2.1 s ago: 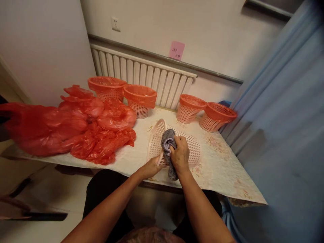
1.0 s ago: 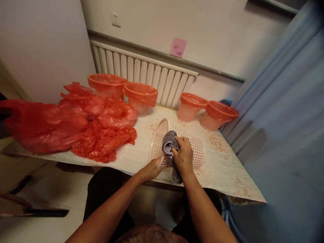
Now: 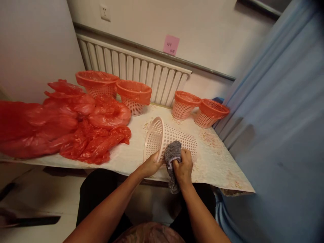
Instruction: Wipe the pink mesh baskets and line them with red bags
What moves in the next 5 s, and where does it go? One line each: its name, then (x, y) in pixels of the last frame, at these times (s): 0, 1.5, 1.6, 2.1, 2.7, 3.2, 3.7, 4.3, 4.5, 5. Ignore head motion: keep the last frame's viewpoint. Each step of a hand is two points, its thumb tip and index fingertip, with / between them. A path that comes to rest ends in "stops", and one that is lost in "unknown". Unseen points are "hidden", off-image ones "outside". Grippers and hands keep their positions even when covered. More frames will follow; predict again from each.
unlined pink mesh basket: (169, 143) (168, 142) (167, 142) (161, 142) (167, 143) (166, 142) (164, 142) stops
gray cleaning cloth: (173, 161) (166, 149) (165, 146) (176, 146) (173, 159) (166, 153) (189, 155) (165, 150) (163, 152) (192, 154)
left hand: (168, 160)/(170, 150) (164, 162)/(168, 155) (162, 163)/(167, 158) (164, 158)/(167, 147) (166, 164)/(171, 158) (168, 163)/(171, 153) (166, 165)/(173, 155) (162, 169)/(168, 163) (166, 161)/(169, 154) (164, 163)/(170, 154)
right hand: (178, 157)/(176, 153) (170, 148)/(167, 139) (169, 145)/(166, 135) (180, 142)/(179, 138) (177, 155)/(176, 151) (171, 154)/(168, 145) (192, 150)/(192, 150) (170, 150)/(166, 141) (169, 153)/(165, 144) (195, 148)/(194, 147)

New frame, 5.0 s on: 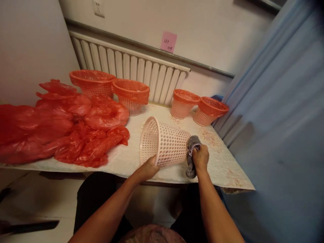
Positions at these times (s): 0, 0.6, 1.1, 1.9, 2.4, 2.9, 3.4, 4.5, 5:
gray cleaning cloth: (192, 154) (164, 150) (170, 149) (169, 161) (161, 155) (179, 143) (175, 159) (174, 143) (179, 160)
left hand: (164, 165)/(170, 155) (159, 172)/(167, 166) (166, 164)/(170, 154) (162, 166)/(168, 158) (162, 166)/(166, 160) (160, 168)/(167, 156) (159, 167)/(167, 159) (162, 163)/(165, 150) (162, 163)/(166, 151)
right hand: (195, 148)/(194, 146) (169, 151)/(166, 141) (175, 146)/(172, 141) (173, 160)/(172, 153) (166, 156)/(163, 144) (183, 140)/(181, 136) (179, 158)/(178, 154) (179, 140)/(175, 135) (183, 158)/(182, 149)

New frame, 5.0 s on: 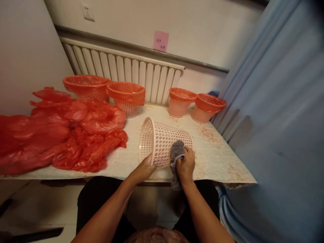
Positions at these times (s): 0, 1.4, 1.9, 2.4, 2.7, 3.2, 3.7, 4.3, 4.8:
unlined pink mesh basket: (164, 143) (159, 142) (161, 143) (161, 145) (160, 146) (157, 145) (161, 145) (160, 145) (157, 147)
gray cleaning cloth: (177, 159) (185, 148) (157, 155) (156, 160) (158, 148) (187, 151) (159, 155) (157, 156) (177, 143)
left hand: (159, 164)/(163, 152) (159, 165)/(165, 156) (157, 167)/(162, 165) (159, 166)/(163, 165) (158, 170)/(166, 162) (157, 171)/(165, 162) (156, 171)/(162, 166) (160, 169)/(164, 156) (156, 175)/(164, 162)
right hand: (181, 156)/(180, 148) (189, 142)/(187, 140) (162, 154)/(159, 143) (162, 158)/(157, 147) (164, 143)/(159, 136) (190, 144)/(189, 142) (163, 155)/(158, 143) (163, 153)/(156, 143) (180, 137)/(178, 135)

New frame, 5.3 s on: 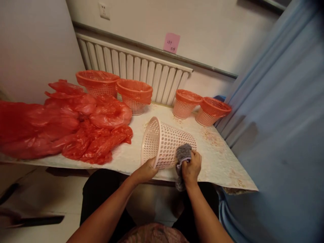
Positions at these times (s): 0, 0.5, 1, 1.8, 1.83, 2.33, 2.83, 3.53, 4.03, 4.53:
gray cleaning cloth: (183, 161) (165, 156) (166, 145) (171, 157) (168, 155) (164, 154) (188, 144) (187, 157) (181, 159) (203, 166)
left hand: (163, 167)/(171, 158) (163, 169)/(168, 164) (161, 171)/(168, 160) (161, 165)/(168, 161) (161, 165)/(167, 163) (165, 161)/(169, 154) (160, 169)/(168, 161) (180, 164)/(179, 152) (165, 154)/(165, 148) (151, 140)/(151, 140)
right hand: (186, 159)/(185, 152) (169, 156)/(164, 144) (171, 143)/(165, 134) (177, 156)/(174, 145) (174, 155)/(171, 144) (169, 156)/(164, 144) (191, 138)/(189, 135) (186, 149)/(185, 145) (183, 159)/(182, 150) (201, 158)/(203, 153)

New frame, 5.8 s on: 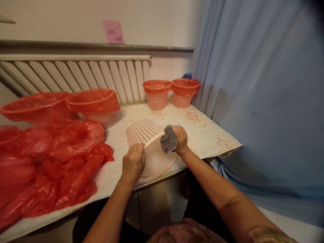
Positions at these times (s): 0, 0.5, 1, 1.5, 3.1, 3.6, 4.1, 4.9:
gray cleaning cloth: (169, 140) (168, 139) (168, 139) (146, 151) (174, 140) (181, 172) (160, 158) (152, 168)
left hand: (141, 152)/(144, 153) (134, 161)/(138, 156) (127, 165)/(117, 159) (138, 150)/(144, 140) (135, 159)/(139, 144) (132, 163)/(136, 147) (139, 167)/(129, 153) (137, 184)/(139, 185)

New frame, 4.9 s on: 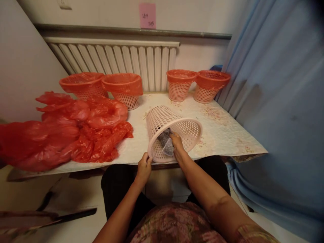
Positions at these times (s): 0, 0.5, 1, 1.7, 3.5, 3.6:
unlined pink mesh basket: (171, 133) (171, 133) (171, 134) (177, 134) (183, 135) (182, 135)
gray cleaning cloth: (165, 149) (159, 153) (166, 144) (172, 146) (173, 150) (171, 155)
left hand: (151, 157)/(152, 158) (153, 157)/(155, 156) (154, 159)/(155, 157) (158, 148)/(159, 150) (165, 160)/(165, 161) (164, 159)/(164, 162)

